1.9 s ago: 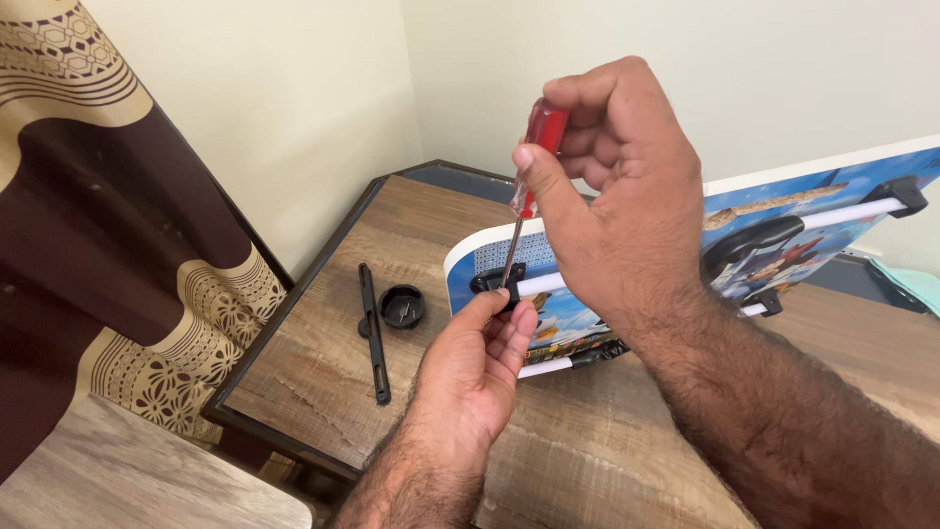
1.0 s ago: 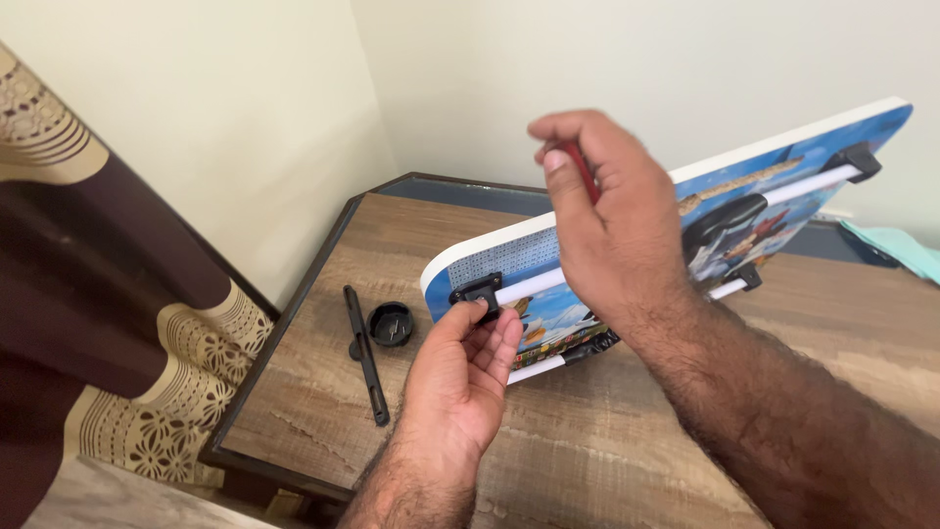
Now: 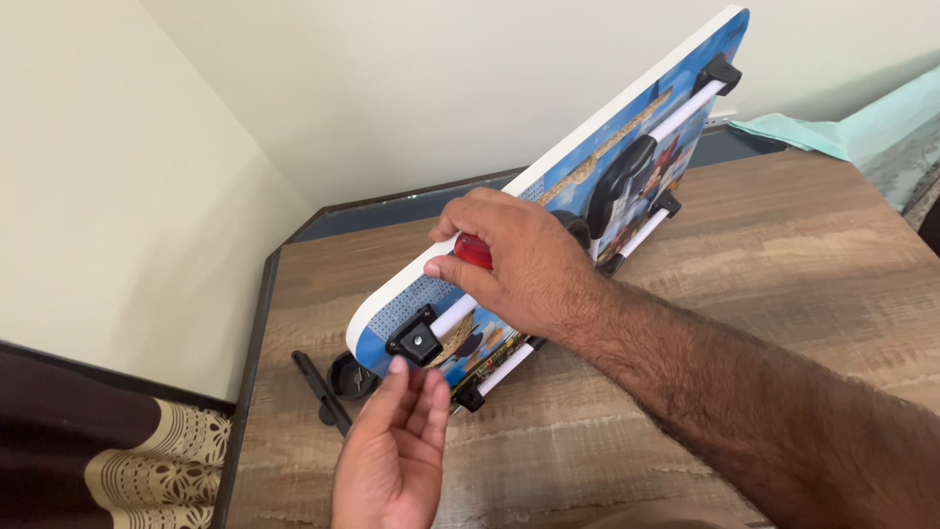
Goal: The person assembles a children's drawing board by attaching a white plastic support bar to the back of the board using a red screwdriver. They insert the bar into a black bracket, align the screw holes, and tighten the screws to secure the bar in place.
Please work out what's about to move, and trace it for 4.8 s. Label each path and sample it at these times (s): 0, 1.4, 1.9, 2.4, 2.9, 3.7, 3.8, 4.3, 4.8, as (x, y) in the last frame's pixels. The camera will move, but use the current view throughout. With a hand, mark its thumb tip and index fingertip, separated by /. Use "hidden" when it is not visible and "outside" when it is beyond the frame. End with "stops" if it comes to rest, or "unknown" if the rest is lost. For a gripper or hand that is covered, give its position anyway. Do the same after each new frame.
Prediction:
cartoon-printed drawing board: (587, 213) (573, 208) (573, 215) (558, 237) (548, 232) (562, 224) (563, 223) stops
red screwdriver: (474, 254) (474, 261) (485, 256) (578, 278) (617, 260) (618, 279) (613, 275) (602, 276) (597, 278)
white and black U-shaped support bar: (605, 213) (599, 215) (588, 219) (608, 208) (596, 209) (604, 243) (603, 247) stops
white and black U-shaped support bar: (585, 250) (584, 248) (460, 302) (559, 262) (555, 272) (569, 263) stops
left hand: (399, 371)/(407, 371) (439, 381)/(419, 358) (430, 370)/(423, 355) (432, 374)/(424, 354) (428, 367)/(418, 350) (433, 370)/(419, 353) stops
right hand: (426, 271)/(445, 246) (426, 274)/(439, 249) (435, 265)/(430, 230) (535, 269)/(525, 224) (571, 253)/(575, 241) (568, 283)/(604, 247) (565, 280)/(596, 249) (563, 285)/(587, 255) (567, 288)/(594, 251)

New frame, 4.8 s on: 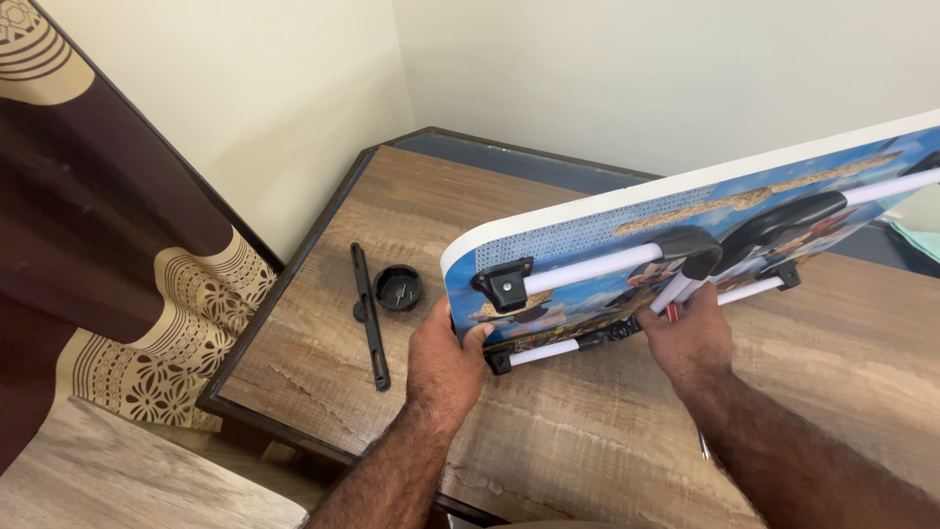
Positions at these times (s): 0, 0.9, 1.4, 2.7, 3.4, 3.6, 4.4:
cartoon-printed drawing board: (687, 244) (684, 253) (683, 249) (672, 245) stops
red screwdriver: (673, 314) (700, 430) (698, 420) (712, 375) (742, 462) (747, 475) (764, 520)
white and black U-shaped support bar: (690, 288) (727, 321) (731, 328) (808, 373) hidden outside (932, 525)
white and black U-shaped support bar: (670, 292) (678, 305) (675, 301) (669, 317) stops
left hand: (486, 330)/(477, 307) (475, 342)/(467, 335) (472, 345)/(467, 336) (467, 341)/(459, 331) stops
right hand: (638, 311)/(681, 287) (651, 321)/(669, 310) (647, 315)/(654, 302) (684, 350)/(675, 358) (774, 374)/(755, 380) (799, 397)/(792, 400) (828, 484)/(808, 491)

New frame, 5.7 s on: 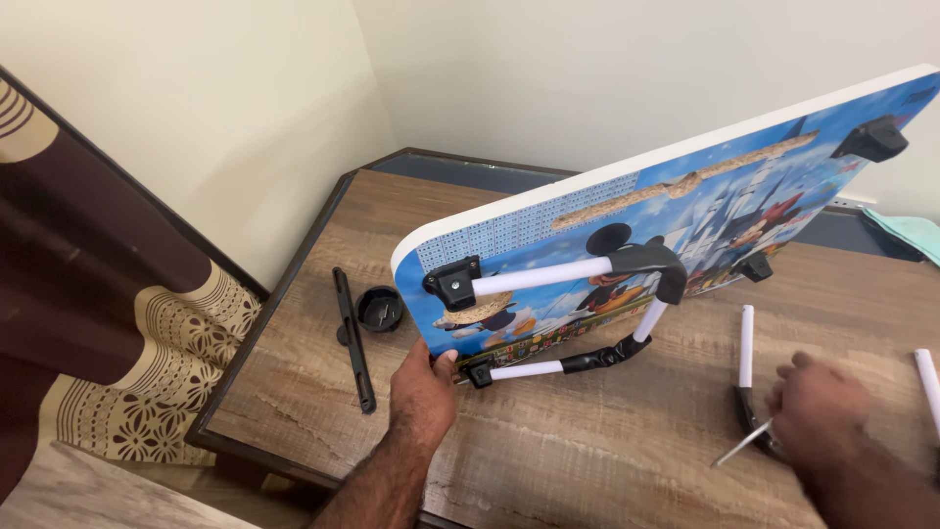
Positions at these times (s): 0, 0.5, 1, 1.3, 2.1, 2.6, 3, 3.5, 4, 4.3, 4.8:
cartoon-printed drawing board: (649, 245) (656, 247) (654, 240) (643, 234) (627, 218) (600, 277) (602, 311) (622, 330) (633, 344) (631, 338) (631, 314)
red screwdriver: (764, 429) (772, 350) (759, 333) (758, 328) (784, 304) (809, 328) (843, 341) (883, 353) (928, 367) hidden hidden
white and black U-shaped support bar: (649, 319) (656, 329) (657, 329) (654, 318) (651, 258) (622, 231) (610, 251) (613, 274) (614, 294) (607, 290) (599, 269)
left hand: (451, 355)/(446, 345) (453, 358)/(450, 349) (455, 357)/(448, 349) (456, 347)/(448, 333) (453, 350)/(452, 332) (440, 353)/(454, 345) (436, 376)/(455, 375) (439, 404)/(466, 406) (442, 418)/(470, 424) (437, 414)/(463, 415) (432, 394)/(460, 384)
right hand: (803, 363)/(798, 361) (789, 287)/(791, 281) (784, 270)/(781, 268) (781, 265)/(770, 270) (789, 235)/(792, 237) (786, 245)/(792, 257) (785, 259)/(797, 274) (803, 260)/(822, 276) (817, 270)/(837, 278) (822, 258)/(845, 262) (810, 226)/(839, 228)

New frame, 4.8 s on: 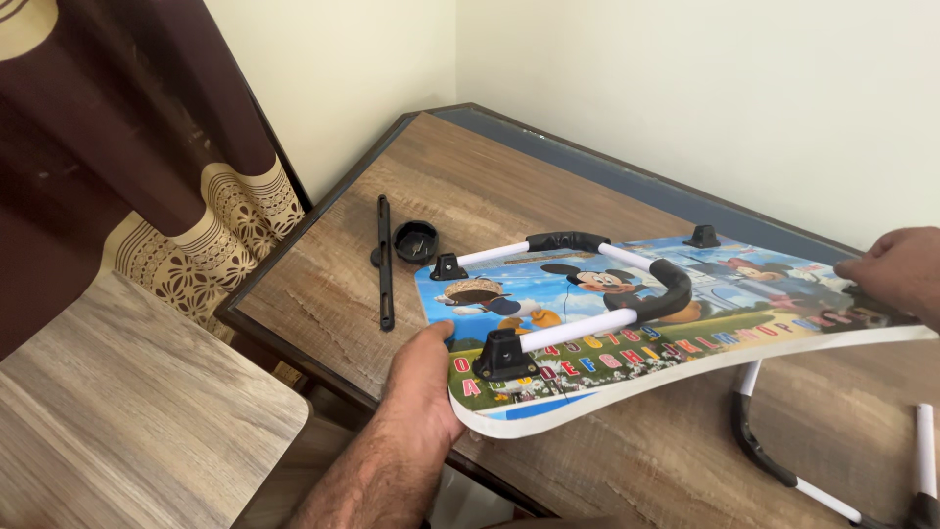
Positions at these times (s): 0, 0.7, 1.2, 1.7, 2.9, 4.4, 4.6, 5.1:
cartoon-printed drawing board: (646, 306) (627, 317) (636, 275) (636, 293) (628, 281) (618, 265) stops
red screwdriver: hidden hidden hidden (689, 324) (683, 263) hidden (599, 212) hidden
white and black U-shaped support bar: (627, 257) (615, 255) (610, 247) (622, 247) (587, 246) (550, 238) (558, 251) (566, 229)
left hand: (448, 322)/(474, 323) (445, 322)/(471, 323) (439, 326)/(462, 321) (450, 325)/(467, 322) (432, 279)/(458, 251) (434, 248)/(479, 249) (442, 261)/(485, 261) (440, 259)/(482, 261)
right hand: (841, 271)/(869, 278) (613, 311)/(631, 270) (610, 360)/(601, 322) (627, 347)/(616, 317) (617, 308)/(608, 279) (564, 217)/(575, 230) (563, 258)/(578, 247) (548, 257)/(573, 241)

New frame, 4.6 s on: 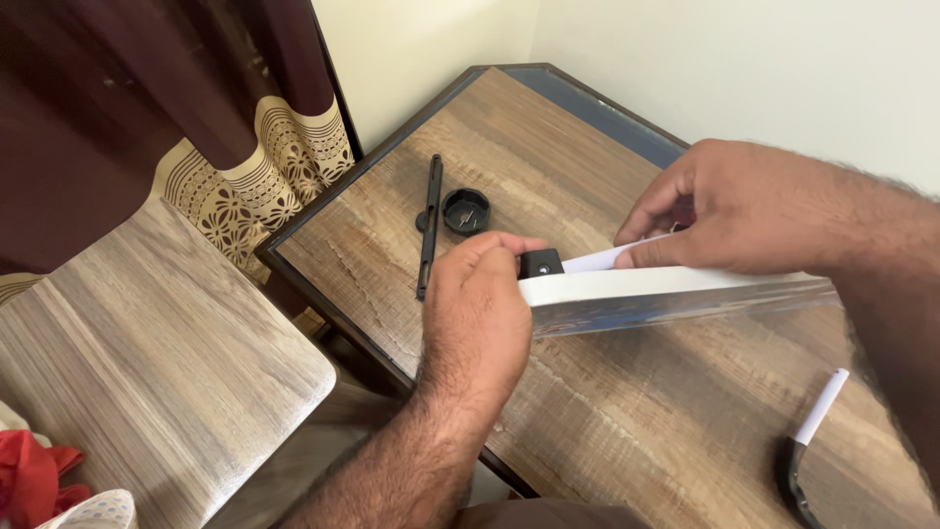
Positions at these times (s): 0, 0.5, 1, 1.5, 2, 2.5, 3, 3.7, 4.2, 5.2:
red screwdriver: (681, 220) hidden hidden hidden hidden hidden hidden (685, 208) (693, 213) (704, 197)
white and black U-shaped support bar: (624, 256) (640, 234) (641, 234) (643, 237) (644, 232) (648, 233) (648, 233) (657, 232) (662, 236) (648, 248)
left hand: (503, 251)/(547, 257) (501, 248)/(544, 256) (501, 250)/(542, 254) (497, 255)/(543, 257) (499, 254)/(545, 254) (503, 262)/(550, 259) (501, 260)/(547, 257) (503, 261)/(519, 255) (497, 271)/(510, 278) (492, 267)/(510, 281)
right hand: (631, 265)/(647, 254) (615, 262)/(644, 247) (607, 264)/(638, 250) (605, 268)/(639, 260) (603, 260)/(636, 257) (603, 261)/(641, 260) (602, 262)/(640, 259) (611, 244)/(637, 251) (622, 261)/(639, 258) (633, 207)/(662, 235)

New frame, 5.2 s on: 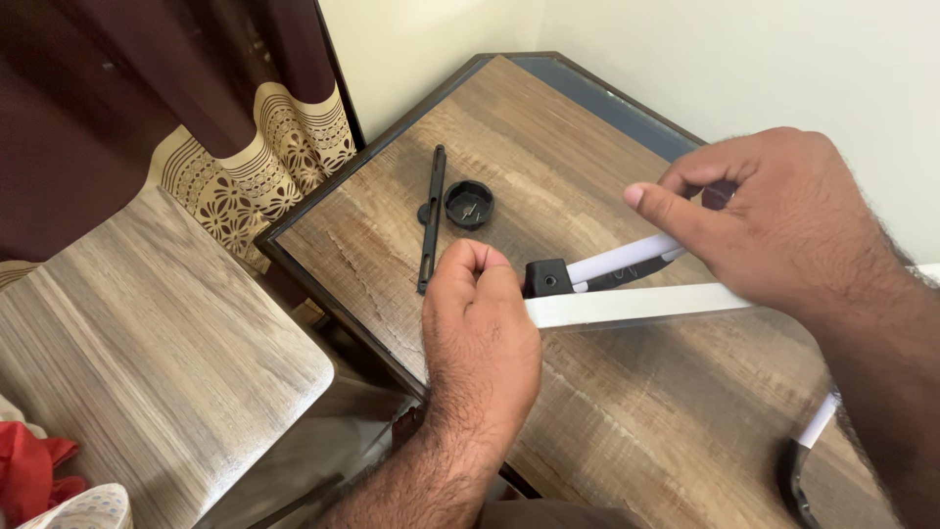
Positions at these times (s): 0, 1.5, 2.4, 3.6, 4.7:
cartoon-printed drawing board: (712, 300) (656, 285) (646, 256) (647, 300) (670, 302)
red screwdriver: (718, 195) (684, 204) (670, 230) (669, 222) (698, 214)
white and black U-shaped support bar: (658, 247) (604, 237) (645, 174) (595, 250) (623, 259)
left hand: (495, 266)/(514, 281) (457, 215)/(459, 212) (453, 207)/(444, 202) (515, 154)/(521, 150) (567, 239)/(557, 251)
right hand: (643, 204)/(672, 233) (611, 195)/(624, 207) (599, 221)/(608, 230) (604, 215)/(611, 222) (631, 198)/(638, 210)

